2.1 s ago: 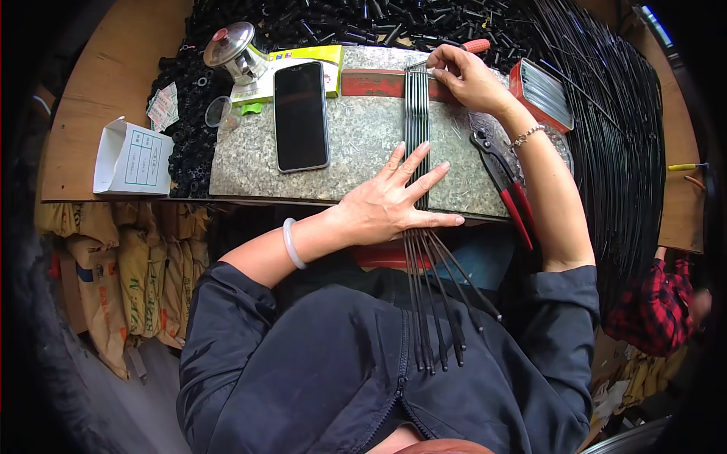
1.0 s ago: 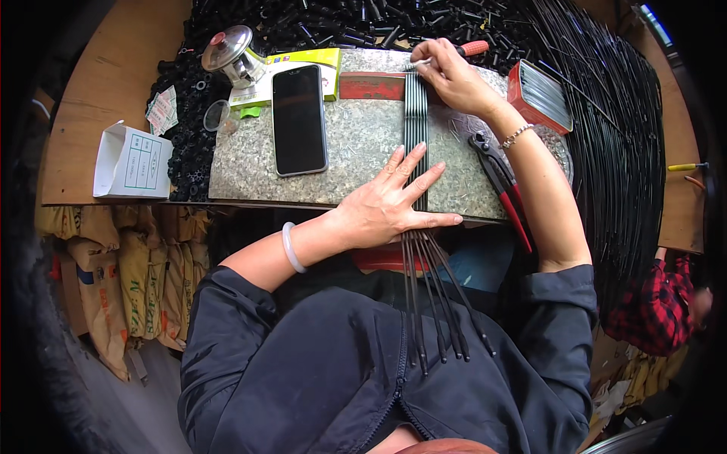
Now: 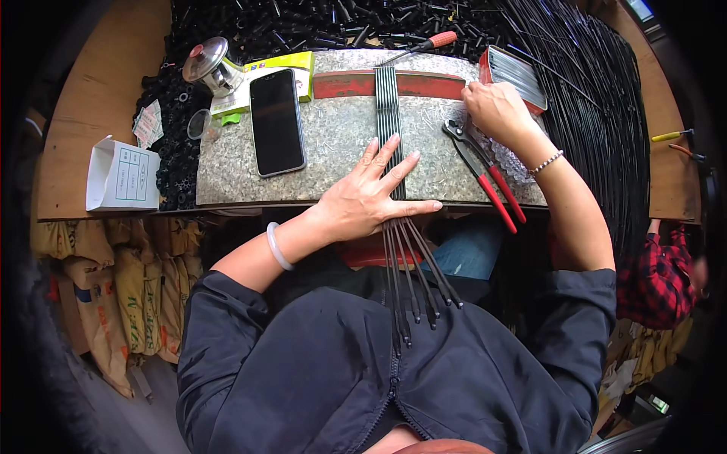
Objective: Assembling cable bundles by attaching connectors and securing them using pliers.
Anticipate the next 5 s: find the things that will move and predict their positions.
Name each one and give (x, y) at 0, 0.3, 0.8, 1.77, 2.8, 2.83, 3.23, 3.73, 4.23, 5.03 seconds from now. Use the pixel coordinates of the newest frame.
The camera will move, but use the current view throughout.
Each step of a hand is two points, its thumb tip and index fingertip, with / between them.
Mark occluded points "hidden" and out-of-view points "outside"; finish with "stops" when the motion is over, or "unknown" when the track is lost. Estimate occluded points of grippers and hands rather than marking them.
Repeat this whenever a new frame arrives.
thin silver wire: hidden hidden (430, 54) (401, 70) (391, 68) stops
right hand: (476, 102)/(477, 105) (474, 102)/(477, 106) (448, 59)/(449, 56) (415, 64)/(417, 64) (413, 62)/(405, 63) (414, 62)/(405, 63) (416, 62)/(408, 66) (408, 61)/(400, 61) stops

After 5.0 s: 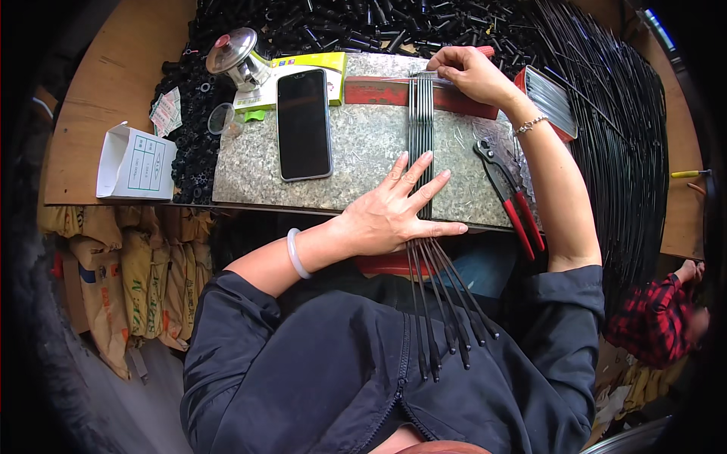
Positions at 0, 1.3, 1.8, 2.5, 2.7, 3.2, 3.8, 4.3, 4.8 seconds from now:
bundle of black metal ribs: (421, 216) (421, 206) (421, 193) (436, 222) (438, 229) (441, 228) (438, 226) (437, 221) (440, 245)
thin silver wire: (420, 76) (423, 75) (424, 80) (449, 119) (456, 127) hidden hidden hidden hidden
thin silver wire: hidden hidden hidden (563, 140) (518, 314) (515, 304) (500, 304) (485, 315) (467, 328)
left hand: (424, 224)/(466, 226) (415, 224)/(467, 226) (430, 253)/(463, 219) (472, 288)/(507, 255) (463, 296)/(499, 265) (465, 293)/(486, 273) (463, 307)/(490, 270) (458, 307)/(485, 272) (466, 311)/(479, 283)
right hand: (438, 72)/(432, 71) (449, 80)/(455, 73) (548, 94)/(552, 92) (574, 149)/(575, 145) (526, 307)/(540, 312) (537, 304)/(545, 312) (524, 306)/(532, 312) (506, 315)/(513, 323) (487, 332)/(497, 335)

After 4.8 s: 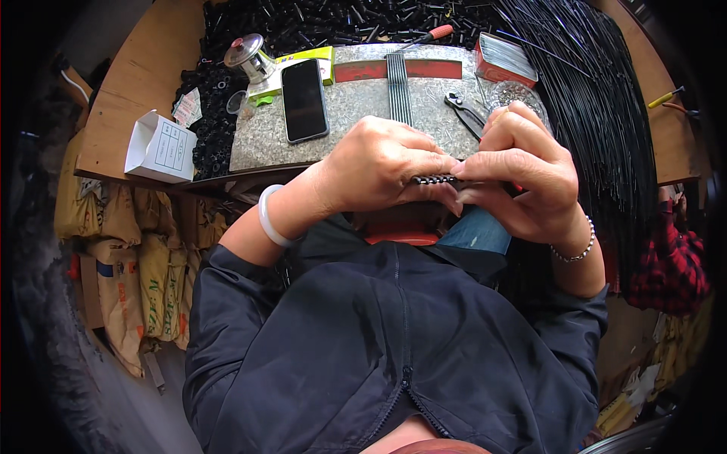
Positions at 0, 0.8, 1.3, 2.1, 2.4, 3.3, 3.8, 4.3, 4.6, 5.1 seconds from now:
bundle of black metal ribs: (401, 121) (406, 145) (510, 239) (438, 191) (428, 206) (426, 258) (429, 265) (419, 280) (413, 291) (413, 290)
thin silver wire: hidden hidden (351, 190) hidden hidden (460, 162) (466, 171) (441, 183) (438, 193) (428, 191)
thin silver wire: (437, 177) (474, 154) (649, 307) (514, 209) (446, 175) (465, 171) (469, 180) (452, 193) (444, 203) (435, 200)
black plastic flanged sleeve: hidden hidden hidden hidden hidden hidden hidden (363, 129) (371, 157) (376, 158)
black plastic tube connector: hidden hidden hidden hidden hidden hidden hidden (386, 140) (394, 169) (411, 171)
left hand: (449, 200)/(453, 170) (391, 153)/(423, 104) (438, 211)/(442, 199) (496, 140)/(463, 10) (445, 136)/(477, 85) (381, 31)/(371, 27) (411, 35)/(402, 26) (387, 131)/(408, 136) (392, 167)/(414, 166) (406, 165)/(418, 172)
right hand: (462, 191)/(462, 169) (389, 183)/(401, 167) (613, 274)/(593, 260) (400, 207)/(393, 210) (412, 210)/(397, 205) (453, 170)/(428, 184) (460, 179)/(430, 189) (443, 202)/(434, 205) (434, 215)/(422, 214) (428, 215)/(414, 218)

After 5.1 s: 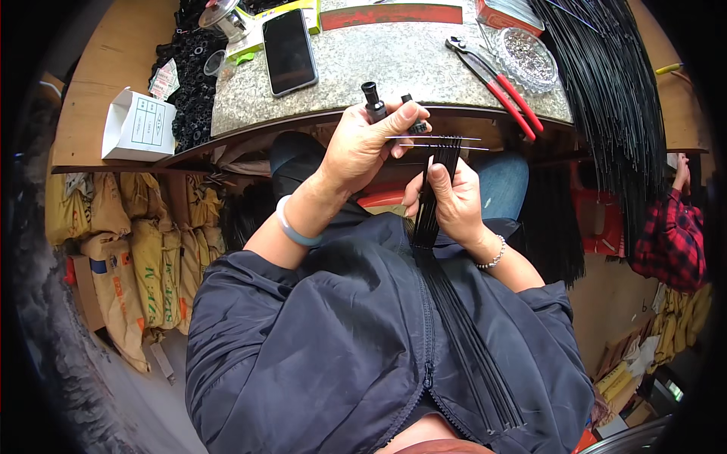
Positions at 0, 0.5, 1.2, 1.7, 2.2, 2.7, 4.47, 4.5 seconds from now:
thin silver wire: (435, 137) (441, 134) (450, 128) (447, 130) (450, 129) (457, 134) (450, 132) (450, 130)
black plastic flanged sleeve: (374, 101) (387, 108) (363, 126) (370, 128) (377, 122) stops
black plastic tube connector: (415, 115) (424, 119) (425, 120) (425, 122) (424, 120) (421, 123) stops
left hand: (410, 106)/(423, 116) (423, 122)/(426, 129) (402, 124)/(426, 117) (425, 145)/(429, 123) (420, 140)/(430, 131) (418, 145)/(423, 135) (413, 144)/(415, 135) (413, 144)/(416, 135)
right hand: (438, 163)/(421, 169) (438, 160)/(417, 159) (433, 156)/(414, 142) (444, 155)/(415, 148) (444, 153)/(415, 154) (442, 157)/(414, 153) (448, 155)/(407, 176) (450, 154)/(407, 177)

